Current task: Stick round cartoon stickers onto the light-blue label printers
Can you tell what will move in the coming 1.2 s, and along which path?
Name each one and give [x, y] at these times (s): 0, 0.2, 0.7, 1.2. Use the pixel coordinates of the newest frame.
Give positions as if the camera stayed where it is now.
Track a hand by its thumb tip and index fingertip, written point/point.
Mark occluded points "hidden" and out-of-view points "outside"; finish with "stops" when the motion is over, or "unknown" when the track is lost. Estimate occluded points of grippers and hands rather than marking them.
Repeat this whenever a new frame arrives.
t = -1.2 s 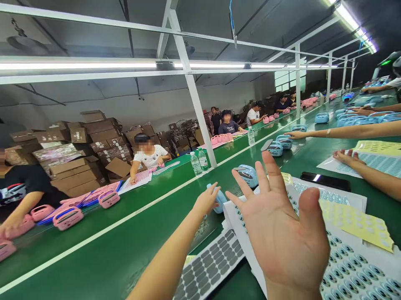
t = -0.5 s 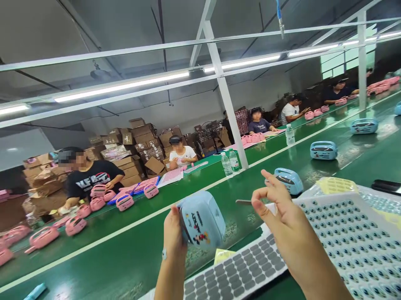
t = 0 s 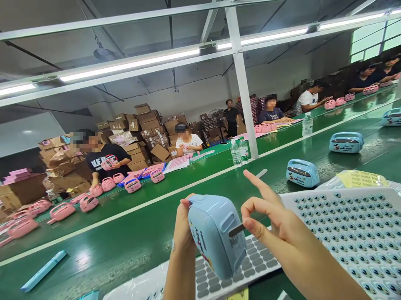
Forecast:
grey adhesive strip: [261, 173] [261, 175] [263, 174] [272, 173]

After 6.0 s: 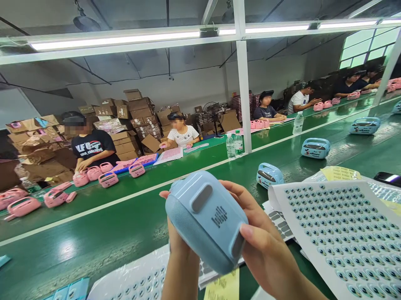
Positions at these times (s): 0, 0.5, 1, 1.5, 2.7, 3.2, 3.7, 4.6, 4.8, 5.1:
light-blue label printer: [207, 221] [191, 199] [168, 221] [149, 229] stops
light-blue label printer: [269, 176] [269, 176] [269, 176] [269, 176] [269, 176] [269, 176] [269, 176] [223, 190] [217, 196] [204, 210]
grey adhesive strip: hidden hidden hidden hidden outside outside [226, 217] [319, 155] [261, 187] [225, 214]
grey adhesive strip: hidden hidden hidden hidden hidden outside [227, 196] [343, 146] [283, 162] [241, 181]
left hand: [170, 190]/[189, 196] [177, 180]/[179, 188] [183, 198]/[180, 195] [190, 188]/[188, 180] unknown
right hand: [239, 222]/[219, 184] [269, 174]/[248, 172] unknown

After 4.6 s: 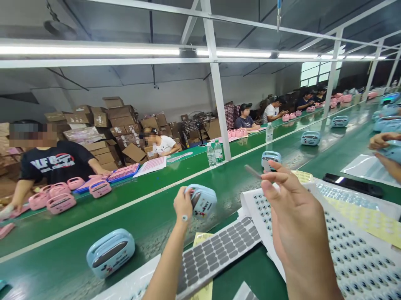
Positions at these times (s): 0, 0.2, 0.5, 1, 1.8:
light-blue label printer: [202, 201] [194, 209] [174, 227] [181, 228] [181, 228]
grey adhesive strip: [253, 172] [210, 202] [180, 231] [178, 236] [176, 238]
grey adhesive strip: [266, 165] [227, 179] [195, 197] [190, 200] [188, 201]
right hand: [263, 179]/[261, 181] [217, 200]/[220, 206] [184, 221]/[189, 234] [182, 221]/[187, 236] [181, 223]/[187, 237]

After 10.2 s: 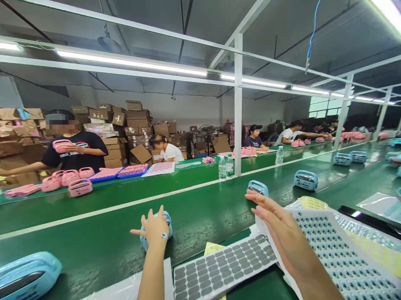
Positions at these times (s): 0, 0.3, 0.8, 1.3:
light-blue label printer: [157, 229] [146, 240] stops
left hand: [163, 213]/[164, 207] [168, 207]/[160, 197] [181, 202]/[180, 194] [181, 198]/[181, 195]
right hand: [256, 203]/[249, 196] [301, 229]/[295, 216] outside outside

